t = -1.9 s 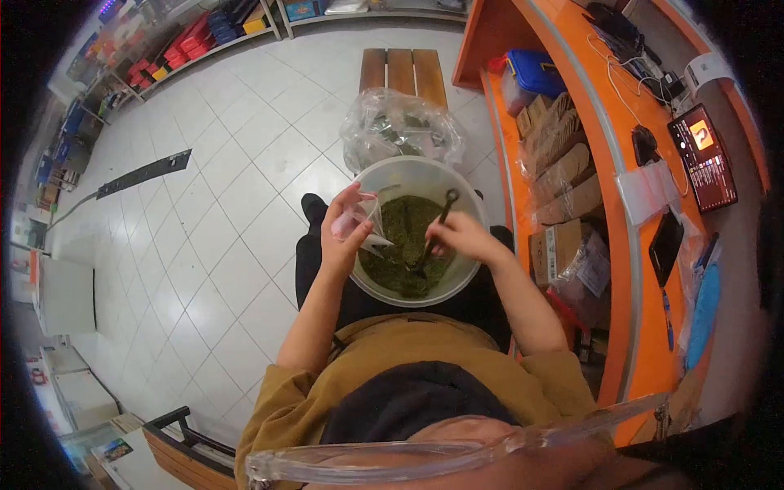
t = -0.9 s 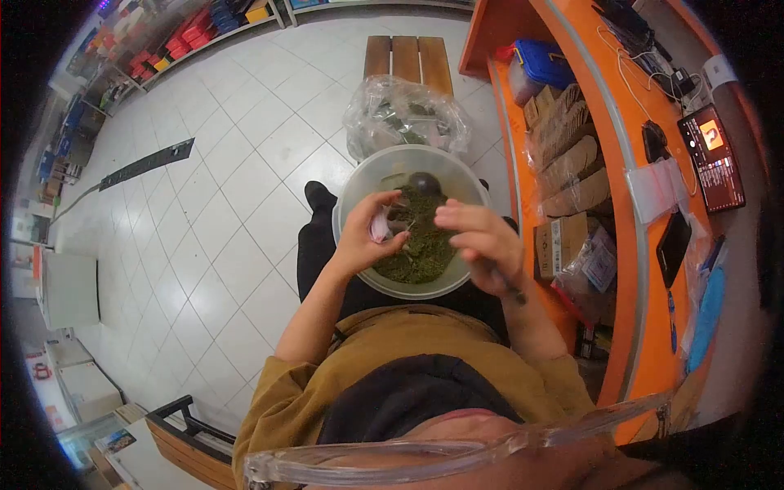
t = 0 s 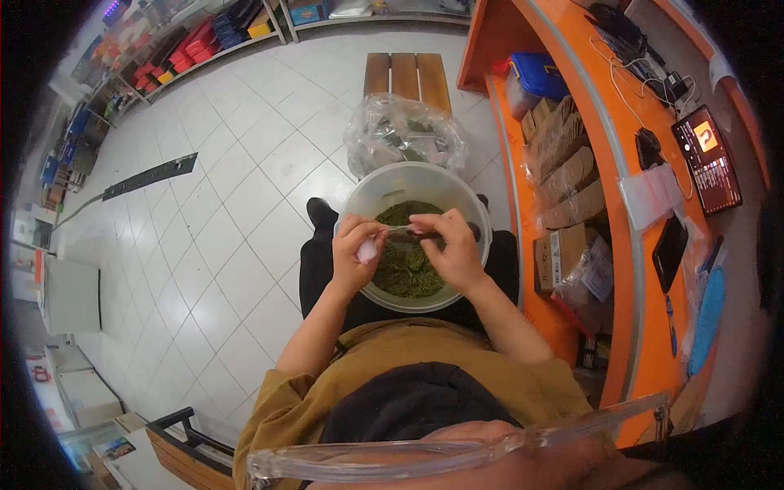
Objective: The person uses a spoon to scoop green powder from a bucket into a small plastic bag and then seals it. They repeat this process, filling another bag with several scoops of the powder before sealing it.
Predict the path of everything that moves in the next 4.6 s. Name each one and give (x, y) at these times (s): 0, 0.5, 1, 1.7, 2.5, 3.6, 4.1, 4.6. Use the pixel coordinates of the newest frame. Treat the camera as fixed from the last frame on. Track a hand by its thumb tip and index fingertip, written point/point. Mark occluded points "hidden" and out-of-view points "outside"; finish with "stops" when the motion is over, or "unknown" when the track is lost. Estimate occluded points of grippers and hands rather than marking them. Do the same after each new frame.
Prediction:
black long-handled spoon: (434, 236) (428, 239) (422, 239) (422, 241) (424, 240) (418, 246) (408, 244) (416, 230)
stack of empty small zip bags: (366, 250) (372, 249) (372, 250) (384, 268) (394, 276) (397, 257) (386, 253) (384, 247)
left hand: (383, 234)/(384, 229) (389, 233)/(388, 227) (388, 236)/(387, 231) (396, 249)/(410, 220) (390, 237)/(412, 222) (395, 257)/(390, 246) (398, 251)/(397, 244) (386, 245)/(380, 240)
right hand: (425, 236)/(418, 220) (415, 240)/(408, 228) (408, 243)/(413, 237) (413, 245)/(405, 233) (414, 243)/(405, 234) (403, 250)/(410, 248) (404, 250)/(409, 245) (411, 237)/(422, 235)

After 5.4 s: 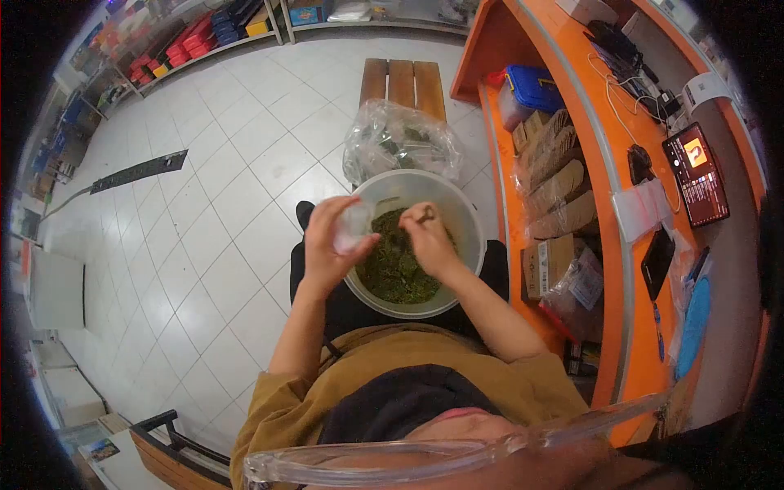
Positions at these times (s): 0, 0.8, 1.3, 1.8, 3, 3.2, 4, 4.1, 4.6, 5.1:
black long-handled spoon: (414, 224) (438, 237) (480, 213) (483, 210) (423, 238) (430, 239) (417, 242) (416, 240) (438, 201) (422, 248)
stack of empty small zip bags: (345, 238) (338, 228) (379, 244) (373, 238) (371, 246) (365, 249) (375, 255) (374, 254) (358, 234) (384, 277)
small clear zip bag: (359, 219) (362, 226) (396, 233) (390, 226) (399, 231) (400, 236) (395, 244) (394, 242) (400, 199) hidden
left hand: (373, 235)/(357, 196) (377, 241)/(349, 188) (403, 253)/(394, 209) (399, 245)/(384, 203) (390, 237)/(383, 222) (382, 236)/(384, 230) (387, 239)/(386, 234) (387, 240)/(386, 234) (381, 229)/(364, 199) (399, 258)/(411, 232)
right hand: (403, 222)/(406, 221) (435, 228)/(431, 240) (501, 198)/(484, 205) (507, 199)/(491, 201) (417, 243)/(412, 226) (421, 244)/(417, 226) (408, 244)/(403, 236) (402, 248)/(403, 241) (413, 191)/(413, 209) (415, 254)/(409, 242)

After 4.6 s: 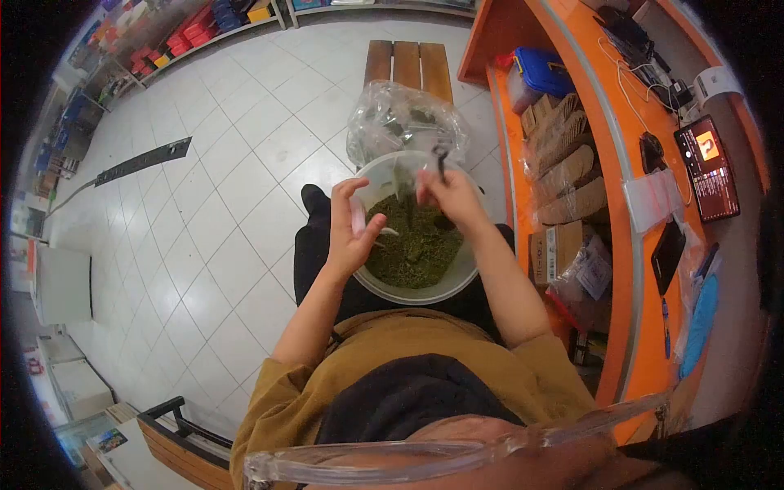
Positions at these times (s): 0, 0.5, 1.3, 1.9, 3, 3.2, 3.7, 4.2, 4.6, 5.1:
black long-handled spoon: (442, 184) (425, 233) (432, 229) (425, 236) (410, 250) (448, 221) (484, 201) (473, 244) (471, 216) (438, 227)
stack of empty small zip bags: (359, 218) (386, 262) (392, 247) (391, 247) (345, 214) (350, 213) (390, 234) (385, 231) (386, 232) (376, 234)
small clear zip bag: hidden hidden (409, 210) (394, 217) (364, 207) (369, 206) (404, 221) stops
left hand: (382, 213)/(365, 181) (401, 242)/(414, 215) (407, 243)/(408, 233) (395, 245)/(388, 237) (377, 213)/(348, 178) (384, 215)/(355, 176) (408, 241)/(401, 199) (409, 242)/(398, 200) (409, 243)/(394, 200) (394, 226)/(392, 211)
right hand: (416, 174)/(416, 192) (418, 239)/(412, 226) (417, 240)/(423, 233) (412, 238)/(408, 221) (405, 245)/(410, 249) (447, 206)/(440, 218) (505, 182)/(490, 190) (459, 248)/(459, 235) (461, 214)/(457, 209) (422, 230)/(418, 212)

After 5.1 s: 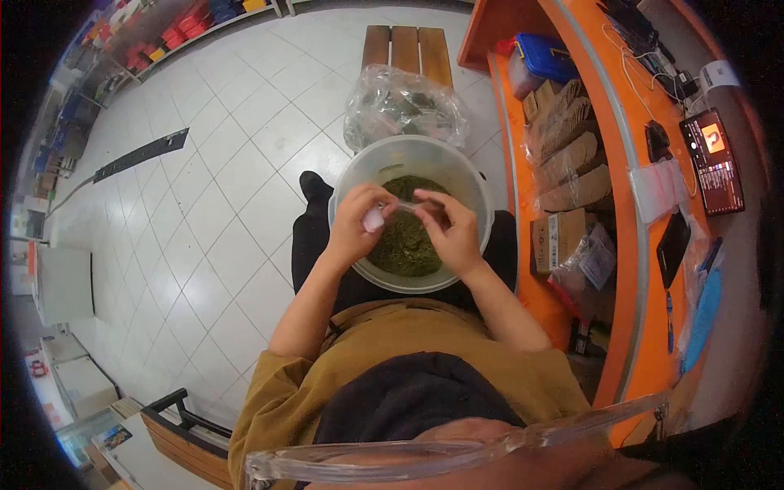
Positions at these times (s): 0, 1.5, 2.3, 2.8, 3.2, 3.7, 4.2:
black long-handled spoon: (437, 213) (425, 225) (428, 215) (422, 207) (419, 206) (423, 218) (388, 212)
stack of empty small zip bags: (372, 220) (383, 253) (389, 233) (386, 227) (383, 224) (394, 235) (356, 211)
small clear zip bag: hidden hidden (405, 200) (410, 195) (397, 205) (404, 219) (371, 205)
left hand: (391, 212)/(389, 197) (397, 235)/(417, 206) (408, 225)/(400, 225) (400, 227)/(391, 222) (385, 223)/(377, 217) (394, 238)/(411, 198) (375, 205)/(367, 179)
right hand: (420, 216)/(416, 198) (413, 232)/(407, 220) (414, 228)/(419, 221) (416, 219)/(424, 216) (413, 212)/(424, 209) (412, 226)/(410, 202) (379, 216)/(379, 216)

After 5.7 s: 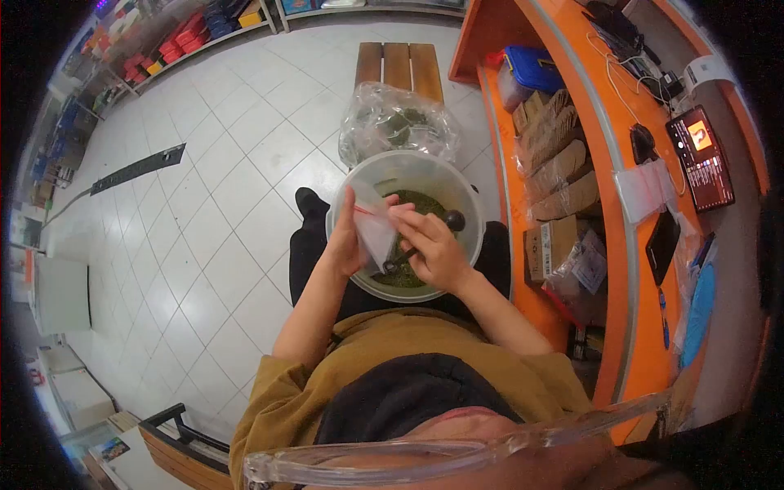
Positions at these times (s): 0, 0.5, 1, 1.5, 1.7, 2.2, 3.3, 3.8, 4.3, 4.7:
black long-handled spoon: (420, 243) (440, 233) (417, 230) (415, 221) (414, 199) (390, 262) (455, 208) (408, 226) (419, 224) (413, 227)
stack of empty small zip bags: (376, 239) (354, 215) (384, 235) (382, 235) (345, 221) (335, 219) (362, 228) (364, 229) (349, 230) (365, 244)
small clear zip bag: (371, 205) (373, 212) (389, 216) (393, 217) (363, 207) (361, 205) (379, 219) (380, 214) (389, 217) (385, 232)
left hand: (347, 185)/(398, 195) (385, 220)/(366, 183) (391, 236)/(388, 198) (392, 237)/(392, 192) (376, 222)/(347, 179) (370, 223)/(333, 178) (389, 235)/(376, 189) (391, 234)/(377, 189) (373, 216)/(370, 212) (379, 230)/(378, 224)
right hand: (414, 249)/(394, 218) (420, 229)/(410, 215) (400, 236)/(392, 221) (399, 224)/(401, 208) (404, 193)/(403, 200) (386, 270)/(391, 267) (444, 210)/(442, 202) (395, 238)/(390, 223) (416, 227)/(405, 208) (398, 234)/(396, 225)

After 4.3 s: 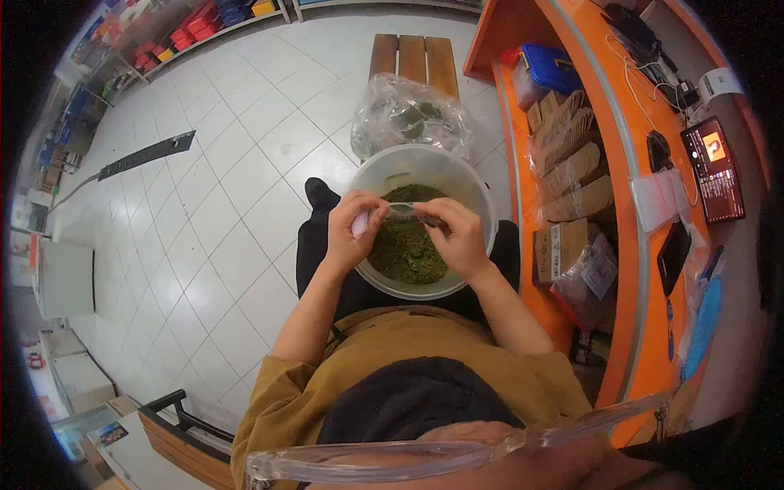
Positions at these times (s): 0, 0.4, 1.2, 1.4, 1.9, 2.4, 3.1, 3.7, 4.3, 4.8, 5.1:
black long-handled spoon: (432, 220) (426, 224) (431, 190) (420, 230) (444, 217) (436, 230) (426, 241) (401, 231) (417, 236) (475, 197) (480, 189)
stack of empty small zip bags: (360, 224) (376, 239) (375, 232) (391, 264) (404, 244) (402, 246) (399, 246) (341, 212) (351, 215) (361, 216) (377, 221)
small clear zip bag: (402, 212) (397, 227) hidden hidden hidden hidden hidden hidden hidden hidden hidden
small clear zip bag: hidden hidden hidden hidden (403, 209) (402, 211) (386, 212) (362, 202) (370, 207) (380, 206) (394, 209)
left hand: (385, 211)/(382, 206) (391, 225)/(390, 219) (385, 211)/(373, 177) (407, 234)/(418, 211) (419, 230)/(407, 225) (411, 246)/(409, 233) (395, 253)/(399, 230) (383, 220)/(353, 172) (388, 222)/(362, 176) (396, 225)/(370, 176) (402, 229)/(386, 182)
right hand: (429, 224)/(418, 204) (409, 230)/(409, 220) (410, 188)/(415, 179) (408, 236)/(402, 220) (424, 223)/(428, 220) (418, 241)/(424, 234) (417, 246)/(399, 214) (387, 232)/(389, 231) (408, 234)/(418, 243) (483, 180)/(470, 192) (487, 172)/(473, 185)

